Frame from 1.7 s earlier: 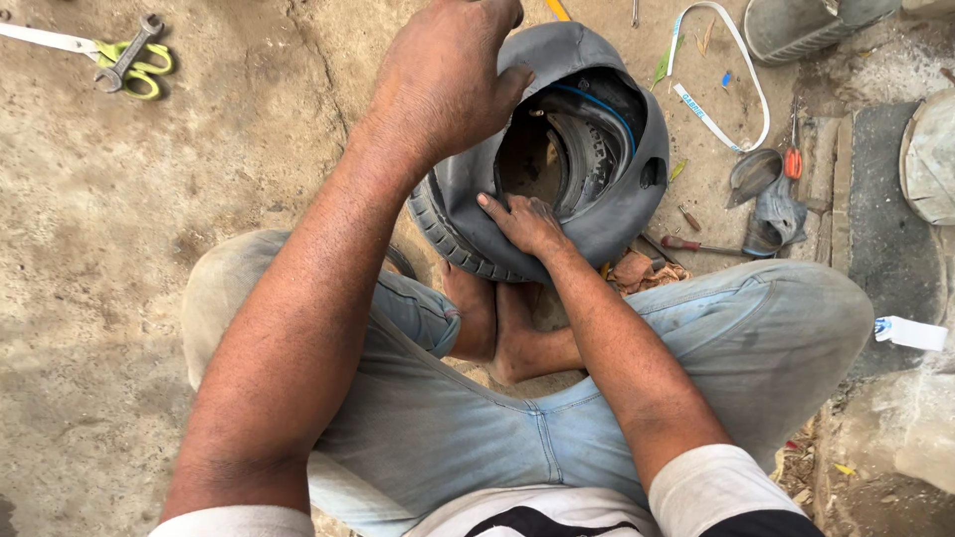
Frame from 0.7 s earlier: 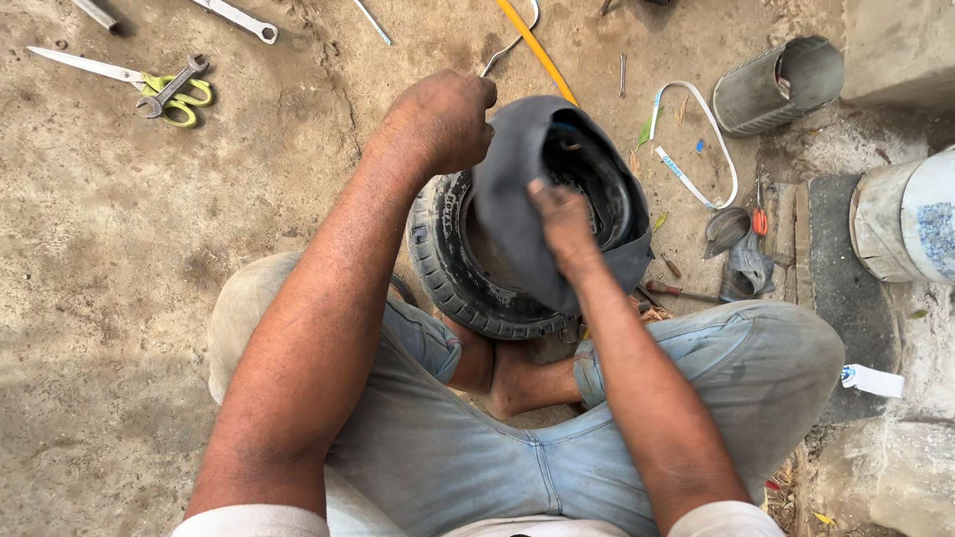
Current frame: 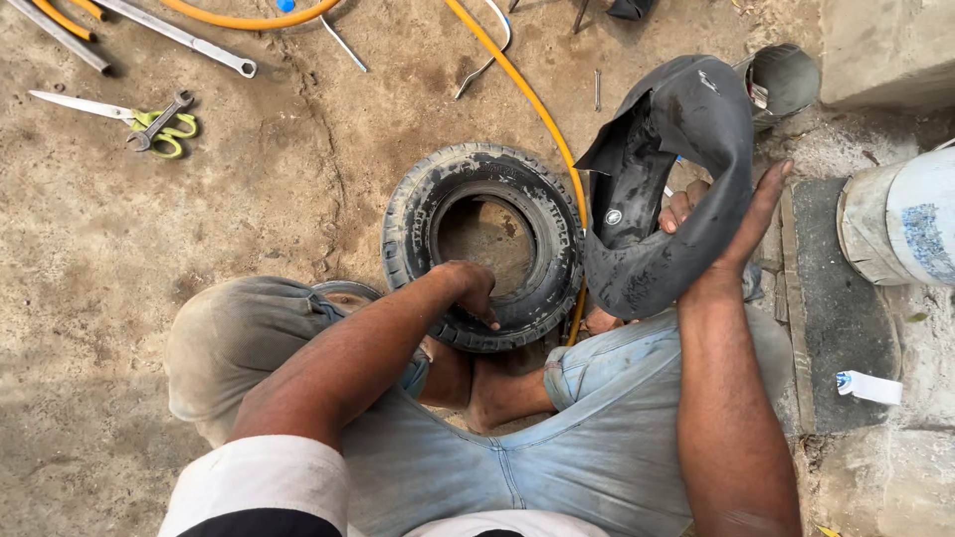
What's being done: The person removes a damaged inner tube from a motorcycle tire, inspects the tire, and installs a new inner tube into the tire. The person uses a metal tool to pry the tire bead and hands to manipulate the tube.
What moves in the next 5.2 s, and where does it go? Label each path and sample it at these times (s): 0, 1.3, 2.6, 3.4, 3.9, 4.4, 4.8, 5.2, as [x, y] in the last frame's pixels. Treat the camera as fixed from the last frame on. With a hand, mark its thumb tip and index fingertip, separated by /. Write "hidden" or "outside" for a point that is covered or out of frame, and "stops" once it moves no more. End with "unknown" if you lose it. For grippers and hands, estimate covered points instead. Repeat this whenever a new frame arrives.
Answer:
black rubber inner tube: [667, 182] [518, 195] [550, 236] [555, 244] [549, 220] [546, 223] [544, 222] [561, 235]
left hand: [494, 330]/[476, 301] [472, 354]/[470, 320] [478, 201]/[480, 197] unknown
right hand: [799, 170]/[722, 182] [482, 275]/[482, 248] [477, 293]/[492, 255] [476, 272]/[478, 255] [465, 301]/[483, 288] [447, 260]/[468, 248] [451, 278]/[477, 255] [456, 279]/[464, 267]

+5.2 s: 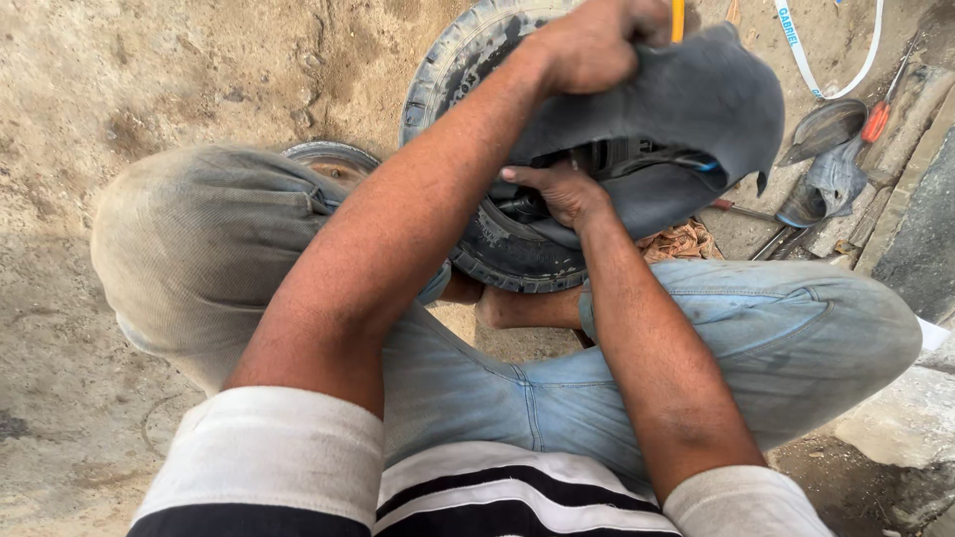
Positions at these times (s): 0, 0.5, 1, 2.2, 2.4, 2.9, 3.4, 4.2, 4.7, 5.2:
black rubber inner tube: [664, 127] [671, 132] [665, 155] [595, 46] [583, 53] [643, 102] [631, 120] [645, 130] [624, 109] [550, 80]
small black tire: [545, 142] [545, 142] [545, 142] [581, 153] [555, 154] [550, 148] [553, 157] [564, 150] [556, 155] [540, 146]
left hand: [618, 61]/[648, 48] [648, 66]/[687, 28] [643, 79]/[685, 87] outside outside [613, 49]/[673, 43] [643, 62]/[667, 13] [649, 87]/[700, 68] [616, 41]/[637, 6] outside
right hand: [504, 173]/[509, 147] [495, 179]/[501, 168] [480, 183]/[502, 150] [494, 236]/[531, 200] [494, 195]/[537, 168] [499, 191]/[531, 152] [502, 214]/[524, 194] [517, 149]/[530, 167] [480, 188]/[515, 177] [481, 195]/[505, 153]

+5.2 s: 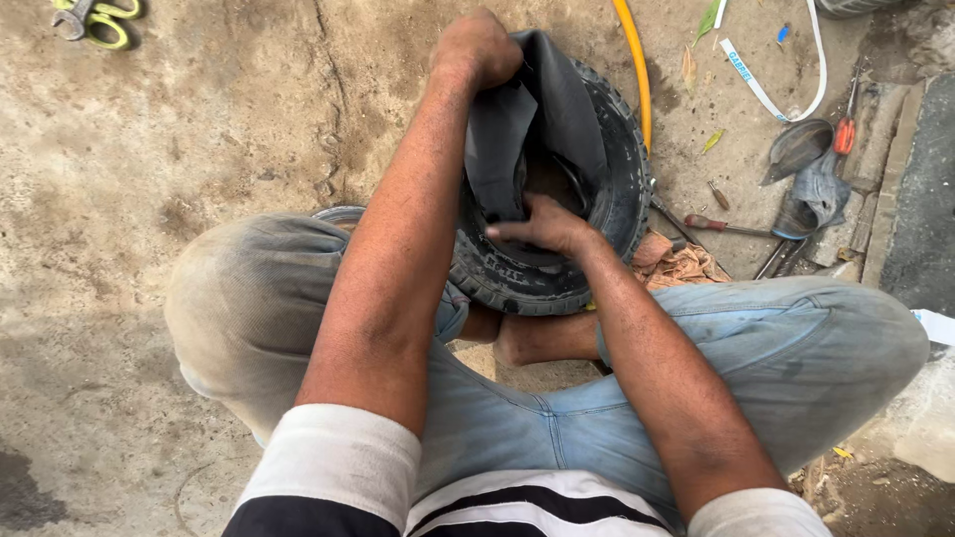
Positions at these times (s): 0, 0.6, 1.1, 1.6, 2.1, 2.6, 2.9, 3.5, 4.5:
black rubber inner tube: [537, 127] [582, 147] [578, 161] [565, 152] [568, 169] [565, 184] [573, 174] [559, 168] [547, 169]
small black tire: [530, 185] [529, 173] [531, 189] [526, 189] [524, 187] [528, 180] [553, 189] [540, 177] [547, 164]
left hand: [497, 55]/[496, 51] [578, 111]/[615, 79] [556, 105]/[575, 80] [541, 103]/[558, 78] [541, 115]/[587, 97] [562, 137]/[557, 123] [541, 114]/[542, 106] [558, 152]/[536, 108] [507, 141]/[490, 131]
right hand: [487, 234]/[507, 194] [508, 176]/[509, 192] [489, 220]/[497, 226] [486, 220]/[505, 228] [487, 185]/[494, 195] [476, 204]/[497, 176] [482, 211]/[493, 192] [490, 187]/[494, 168] [535, 165]/[546, 115]

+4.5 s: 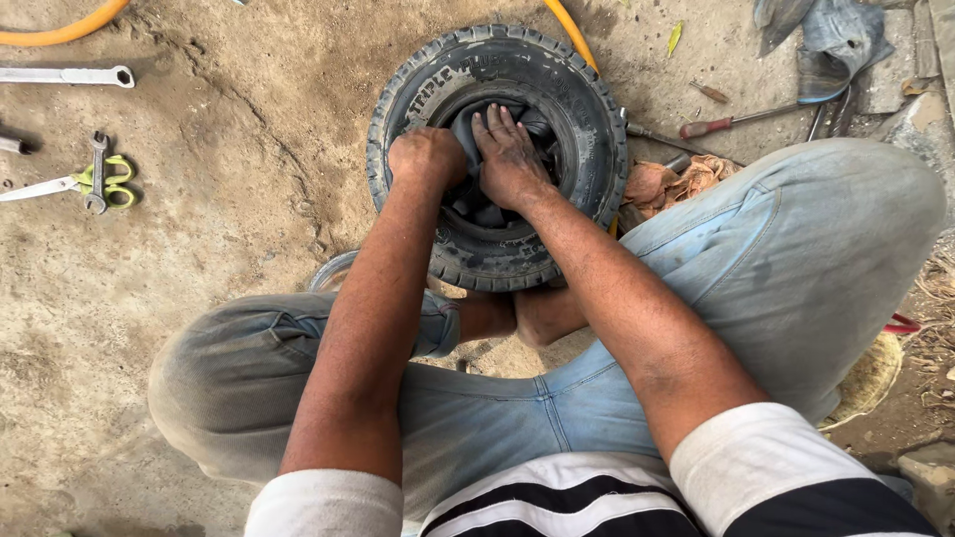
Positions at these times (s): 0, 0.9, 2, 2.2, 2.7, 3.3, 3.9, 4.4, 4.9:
black rubber inner tube: [500, 161] [477, 158] [505, 163] [511, 162] [507, 165] [501, 163] [502, 167] [496, 164] [492, 169]
small black tire: [497, 157] [490, 158] [504, 174] [505, 173] [505, 173] [503, 172] [503, 178] [500, 171] [494, 169]
left hand: [447, 151]/[434, 148] [430, 161]/[409, 135] [456, 147]/[453, 130] [443, 137]/[431, 73] [471, 157]/[426, 65] [469, 156]/[425, 59] [447, 145]/[421, 62] [451, 151]/[418, 53] [449, 156]/[418, 59]
right hand: [487, 162]/[480, 114] [467, 141]/[477, 162] [466, 226]/[475, 217] [470, 227]/[483, 218] [480, 173]/[497, 183] [480, 162]/[486, 171] [461, 151]/[488, 164] [462, 153]/[490, 161] [457, 153]/[467, 160]

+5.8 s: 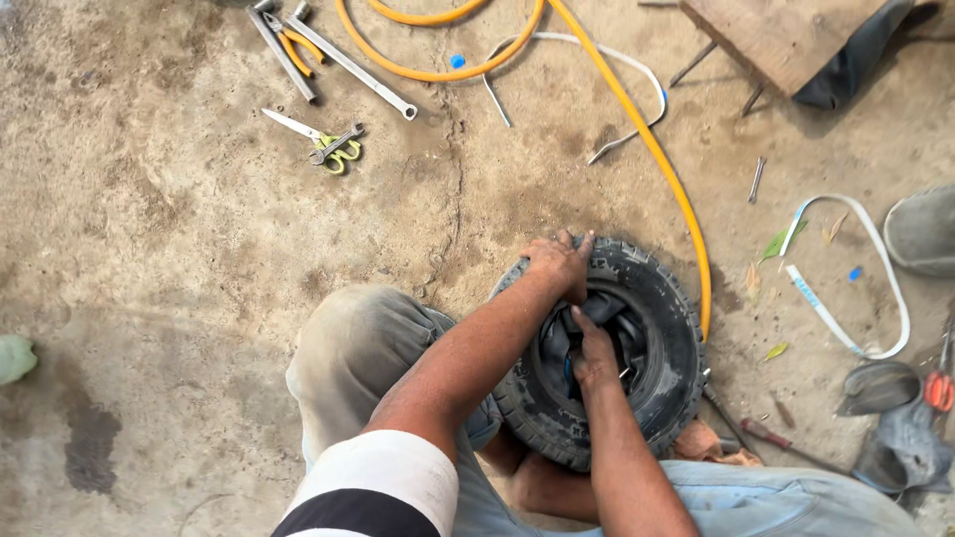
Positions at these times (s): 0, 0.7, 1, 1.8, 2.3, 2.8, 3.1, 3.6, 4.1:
black rubber inner tube: [594, 340] [606, 333] [614, 329] [616, 321] [622, 338] [625, 329] [609, 325] [585, 303] [585, 303]
small black tire: [594, 352] [593, 349] [596, 345] [592, 340] [591, 347] [593, 343] [576, 334] [578, 324] [606, 321]
left hand: [577, 300]/[589, 229] [575, 297]/[578, 230] [607, 276]/[611, 253] [572, 263]/[579, 255] [574, 275]/[586, 267] [574, 274]/[584, 267] [577, 277]/[587, 267] [571, 281]/[580, 246] [529, 291]/[534, 257]
right hand: [576, 311]/[569, 308] [553, 305]/[547, 297] [572, 291]/[570, 294] [590, 282]/[579, 277] [604, 282]/[594, 272] [573, 295]/[574, 307] [532, 297]/[543, 287] [774, 332]/[806, 297] [741, 444]/[744, 444]

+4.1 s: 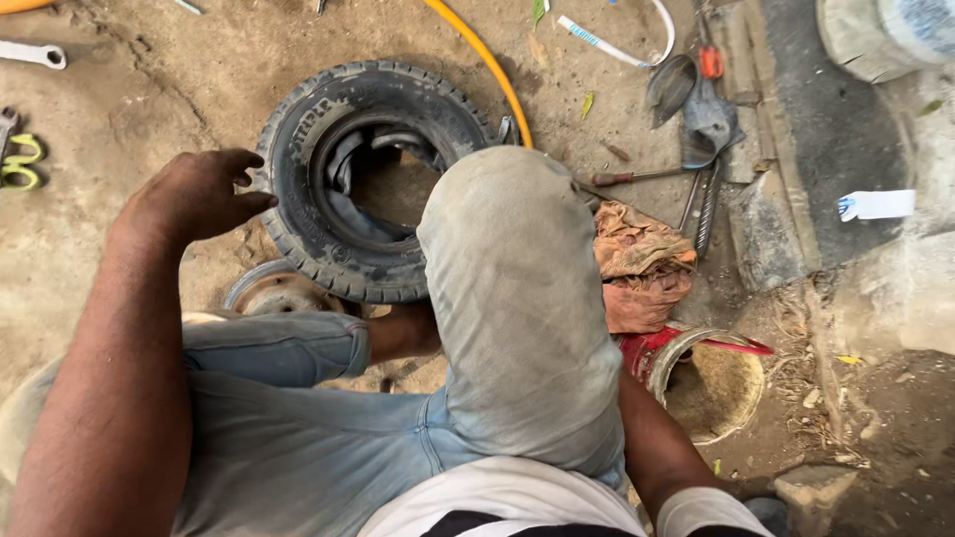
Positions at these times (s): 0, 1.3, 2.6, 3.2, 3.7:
black rubber inner tube: [380, 172] [380, 172] [380, 172] [381, 168] [379, 196]
small black tire: [382, 180] [344, 186] [372, 202] [388, 186] [398, 205]
orange air hose: [486, 60] [287, 14] outside outside outside
left hand: [271, 201]/[257, 160] [422, 286]/[413, 204] [430, 270]/[423, 233] [403, 223]/[405, 217] [413, 238]/[409, 225]
right hand: [589, 212]/[592, 209] [746, 162]/[758, 117] [429, 233]/[459, 195] [420, 329]/[406, 306] [384, 207]/[386, 188]

